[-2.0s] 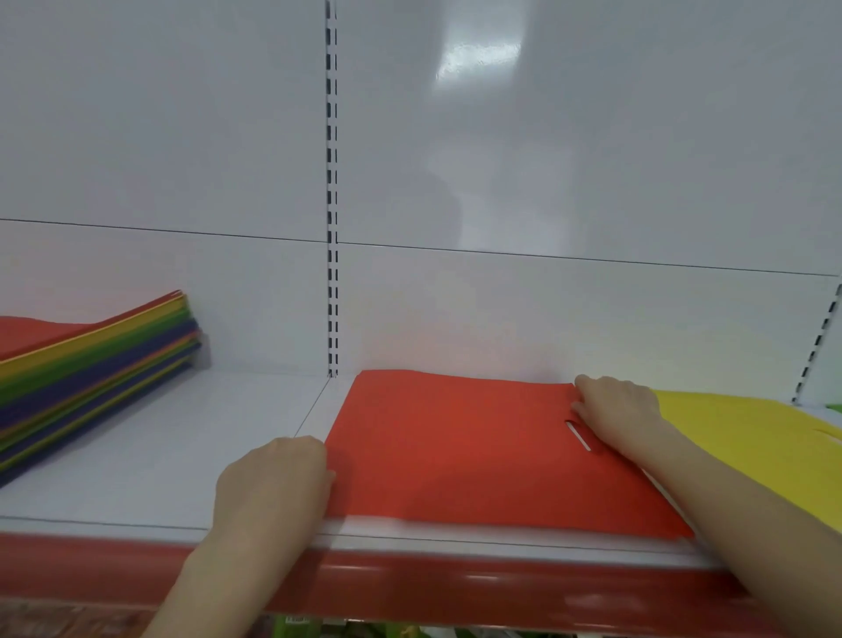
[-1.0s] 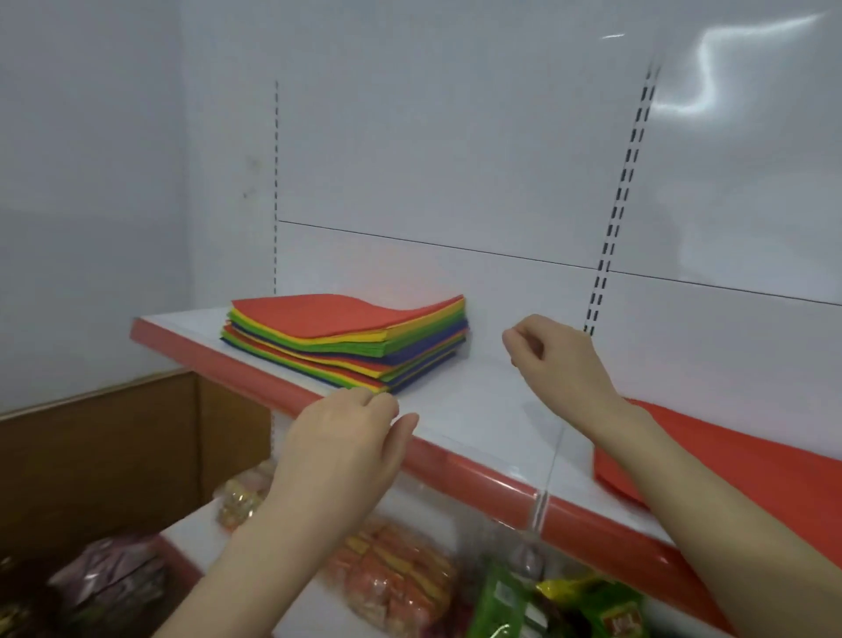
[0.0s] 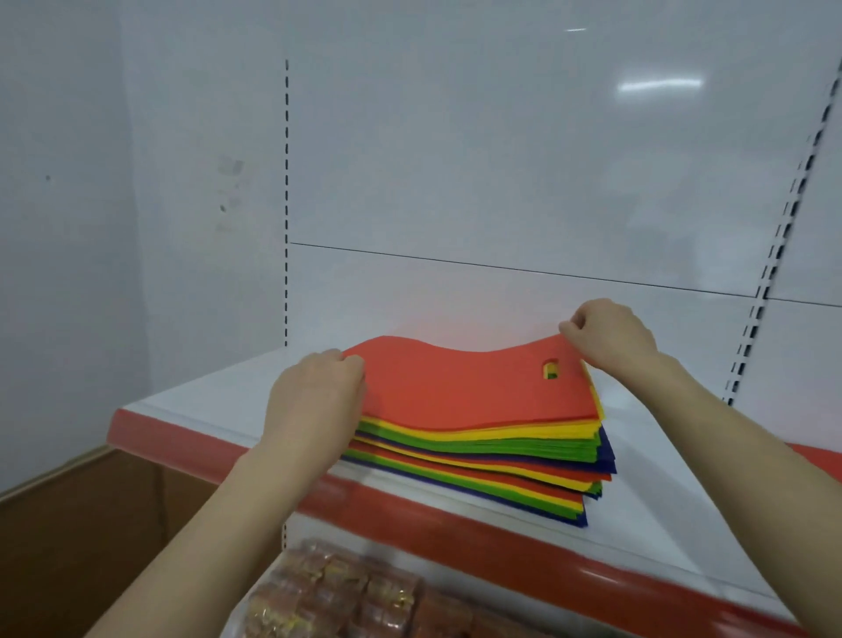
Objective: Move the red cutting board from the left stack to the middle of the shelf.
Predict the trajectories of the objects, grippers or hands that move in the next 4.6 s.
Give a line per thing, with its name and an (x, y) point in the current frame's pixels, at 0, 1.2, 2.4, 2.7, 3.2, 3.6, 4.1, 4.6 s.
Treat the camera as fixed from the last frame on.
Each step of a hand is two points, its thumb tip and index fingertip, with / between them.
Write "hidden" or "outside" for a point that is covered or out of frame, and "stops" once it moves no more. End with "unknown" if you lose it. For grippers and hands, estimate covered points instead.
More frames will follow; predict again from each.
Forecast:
red flat bag with handle slot: (463, 383) (438, 371) outside outside outside outside outside (760, 437)
left hand: (353, 389)/(347, 391) (289, 351)/(279, 364) outside outside outside outside outside outside
right hand: (570, 322)/(576, 337) (542, 294)/(555, 305) outside outside outside outside outside outside

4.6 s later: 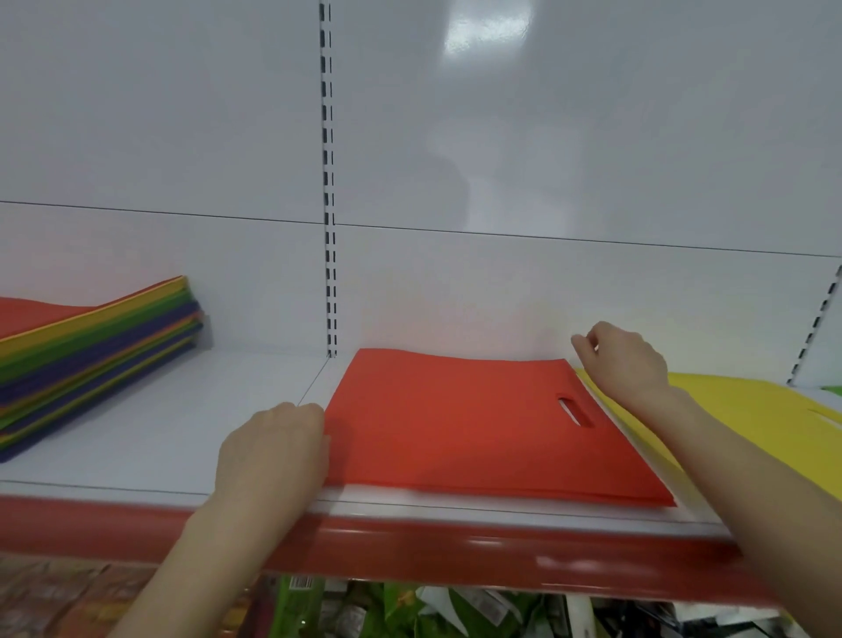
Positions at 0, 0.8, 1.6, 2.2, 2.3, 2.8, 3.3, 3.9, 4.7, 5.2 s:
red flat bag with handle slot: (37, 314) (37, 314) (37, 314) outside outside (25, 338) outside (175, 345) (561, 426) (523, 377)
left hand: (329, 409)/(319, 409) outside outside outside outside outside outside outside (289, 366)/(277, 382) (315, 352)/(313, 369)
right hand: (581, 331)/(592, 345) (88, 309)/(118, 349) outside/(22, 262) (127, 284)/(165, 281) (133, 284)/(172, 286) (139, 265)/(163, 262) (75, 207)/(113, 227) (242, 239)/(285, 270) (841, 375)/outside (692, 303)/(705, 320)

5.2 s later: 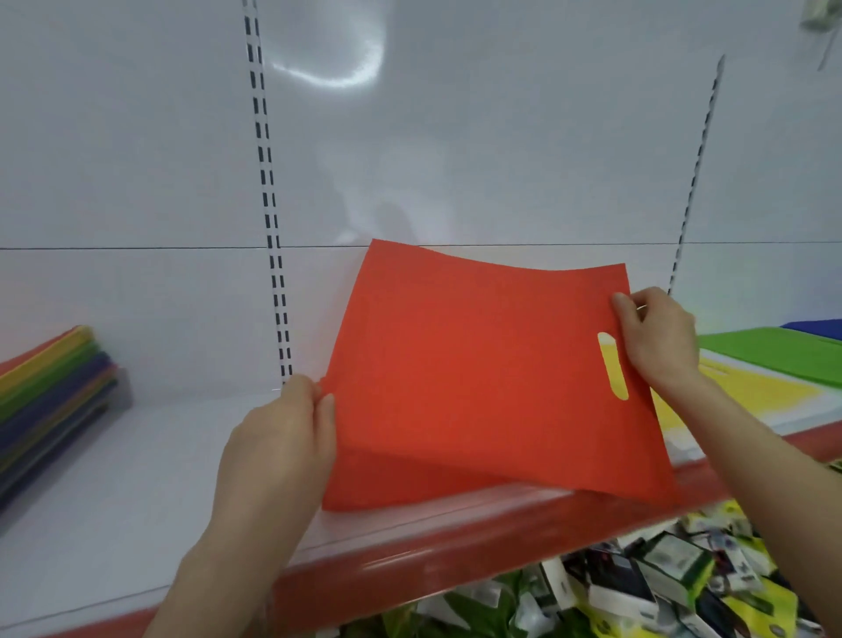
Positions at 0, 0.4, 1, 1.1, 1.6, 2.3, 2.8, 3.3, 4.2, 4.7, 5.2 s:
red flat bag with handle slot: (487, 372) (450, 403) (438, 427) (438, 430) (415, 399) stops
red flat bag with handle slot: (24, 358) (24, 358) (24, 358) (24, 358) (24, 358) (24, 358) (24, 358) outside outside outside outside
left hand: (327, 382)/(324, 401) (333, 432)/(318, 447) (330, 445)/(310, 450) (331, 447)/(309, 450) (337, 434)/(309, 462) outside unknown
right hand: (620, 289)/(626, 300) (533, 302)/(542, 311) (520, 347)/(527, 349) (518, 352)/(525, 353) (518, 324)/(525, 334) (124, 347)/(160, 378) outside outside/(11, 324) outside/(32, 308) outside (37, 267)/(114, 286)

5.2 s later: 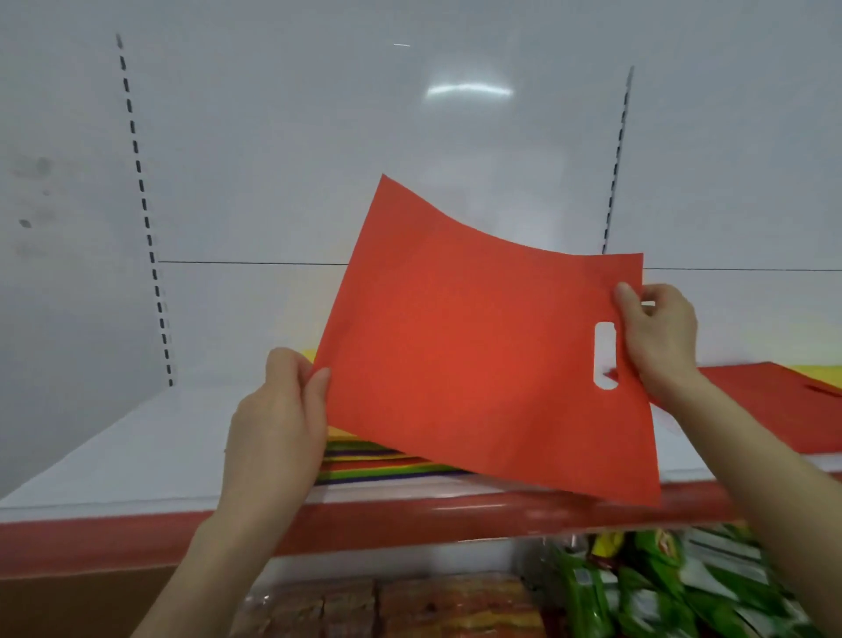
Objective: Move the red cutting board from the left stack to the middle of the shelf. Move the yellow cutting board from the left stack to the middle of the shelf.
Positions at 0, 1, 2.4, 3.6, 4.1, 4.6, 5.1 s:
red flat bag with handle slot: (489, 358) outside (678, 422) (645, 390) stops
yellow flat bag with handle slot: (335, 431) (335, 431) (335, 431) (335, 431) (335, 431) (335, 431) (413, 385)
left hand: (326, 363)/(313, 378) (799, 401)/(783, 411) (716, 409)/(690, 411) (796, 412)/(750, 437) (565, 494)/(557, 548) (350, 418)/(332, 430) (301, 386)/(271, 384)
right hand: (626, 278)/(627, 290) outside (779, 353)/(785, 355) (733, 325)/(739, 340) (555, 336)/(570, 362) (475, 297)/(491, 318) (464, 325)/(489, 327)

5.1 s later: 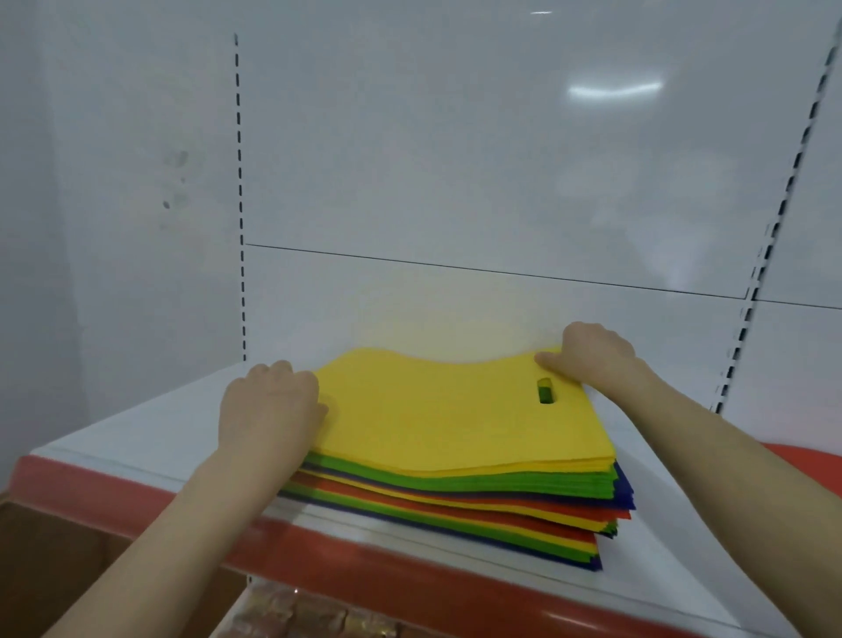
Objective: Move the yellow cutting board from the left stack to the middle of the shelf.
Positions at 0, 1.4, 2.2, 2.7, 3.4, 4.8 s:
yellow flat bag with handle slot: (450, 412) (591, 453) hidden outside outside outside
left hand: (327, 386)/(301, 378) (400, 384)/(374, 381) outside outside outside outside
right hand: (539, 349)/(569, 357) outside unknown

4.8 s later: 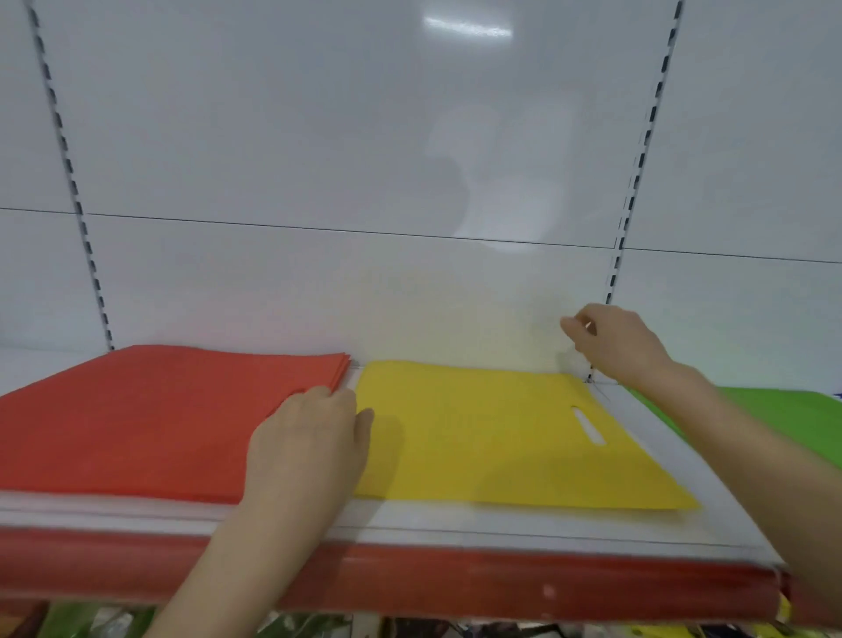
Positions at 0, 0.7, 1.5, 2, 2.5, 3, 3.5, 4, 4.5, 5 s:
left hand: (357, 453)/(338, 451) outside outside outside outside outside outside outside outside (65, 476)/(58, 482)
right hand: (562, 315)/(571, 333) outside outside outside outside outside outside outside outside/(78, 525) outside

